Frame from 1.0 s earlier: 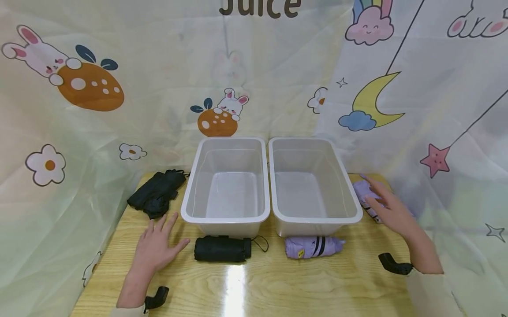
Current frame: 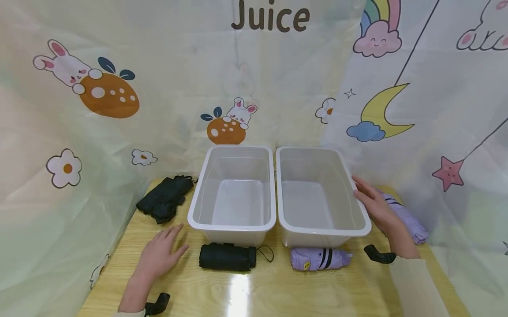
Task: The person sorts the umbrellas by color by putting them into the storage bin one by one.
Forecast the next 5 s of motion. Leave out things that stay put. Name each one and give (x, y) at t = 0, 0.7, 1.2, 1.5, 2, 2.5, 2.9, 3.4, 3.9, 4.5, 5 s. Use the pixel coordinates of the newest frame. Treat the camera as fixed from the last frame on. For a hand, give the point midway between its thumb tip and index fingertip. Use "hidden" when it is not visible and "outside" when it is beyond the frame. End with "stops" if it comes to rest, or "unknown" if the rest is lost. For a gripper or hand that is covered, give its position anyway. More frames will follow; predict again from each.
thick black folded umbrella: (171, 199) (171, 199) (174, 195) (173, 194) (174, 193) (179, 194) (179, 193) (169, 176) (191, 151) (233, 152) (242, 164)
left hand: (184, 236) (171, 205) (171, 189) (174, 188) (175, 192) (184, 192) (183, 190) (174, 171) (200, 149) (243, 151) (250, 164)

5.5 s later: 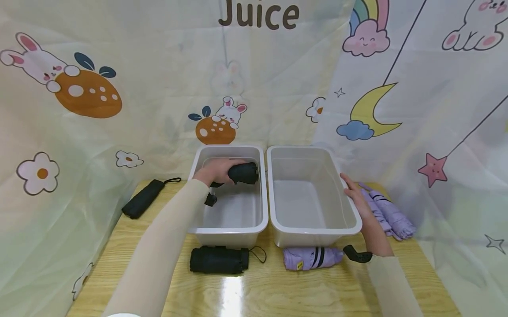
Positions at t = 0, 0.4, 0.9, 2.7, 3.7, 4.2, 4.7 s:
thick black folded umbrella: (236, 173) (236, 181) (236, 184) (230, 184) stops
left hand: (241, 175) (241, 182) (240, 183) (142, 183) (152, 191) (155, 194) (159, 187)

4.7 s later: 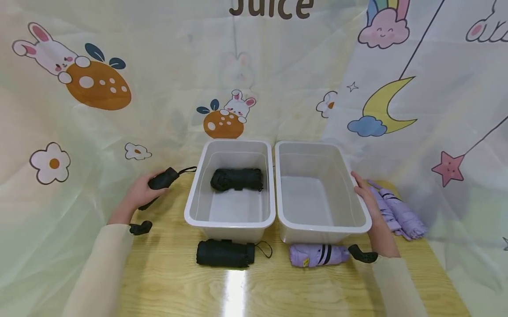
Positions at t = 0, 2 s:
slim black folded umbrella: (157, 185) (243, 180)
left hand: (167, 180) (253, 183)

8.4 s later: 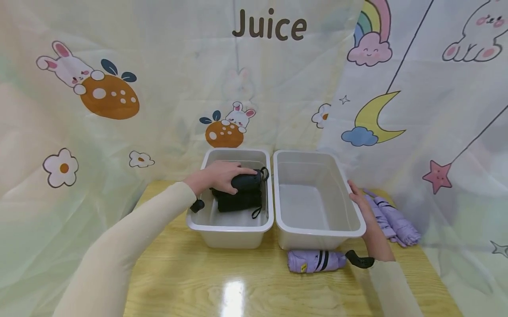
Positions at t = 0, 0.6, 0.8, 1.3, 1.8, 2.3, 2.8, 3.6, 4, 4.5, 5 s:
left hand: (247, 183) (247, 189) (248, 188) (251, 190) (252, 192) (249, 171) (220, 147) (205, 181) (201, 180) stops
right hand: (353, 187) (354, 188) (354, 188) (354, 188) (354, 188) (354, 188) (355, 188) (354, 188) (357, 188) (373, 206) (369, 215)

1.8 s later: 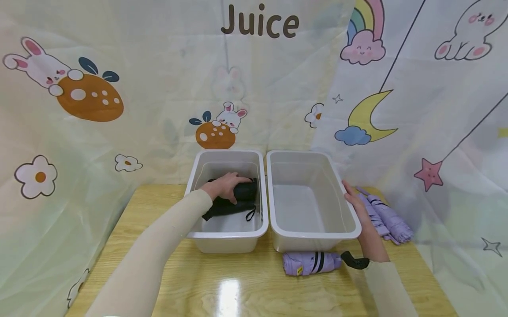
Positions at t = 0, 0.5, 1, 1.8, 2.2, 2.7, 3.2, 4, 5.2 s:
purple folded umbrella: (374, 217) (374, 217) (374, 217) (374, 217) (374, 217) (374, 217) (365, 213) (364, 209) (332, 154)
left hand: (245, 194) (242, 172) (211, 150) (196, 185) (192, 184) stops
right hand: (348, 188) (348, 188) (350, 188) (348, 188) (351, 188) (367, 205) (363, 214) (364, 205) (327, 152)

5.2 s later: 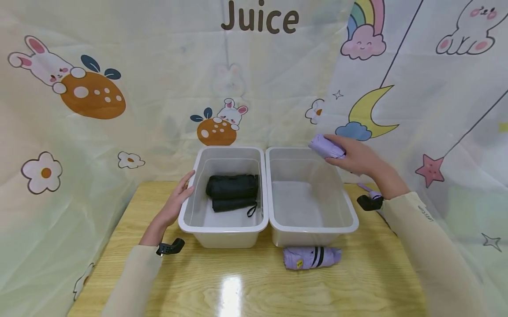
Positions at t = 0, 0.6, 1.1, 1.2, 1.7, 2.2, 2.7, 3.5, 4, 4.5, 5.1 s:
purple folded umbrella: (332, 150) (298, 163) (289, 176) (289, 176) (286, 180) (286, 185) (291, 186) stops
purple folded umbrella: (394, 215) (394, 215) (394, 215) (394, 215) (394, 215) (394, 215) (394, 215) (394, 215) (389, 213) (390, 213) (387, 199)
right hand: (327, 148) (294, 163) (284, 175) (284, 177) (283, 180) (284, 185) (295, 164) (384, 188) (386, 208) (389, 210) (385, 198)

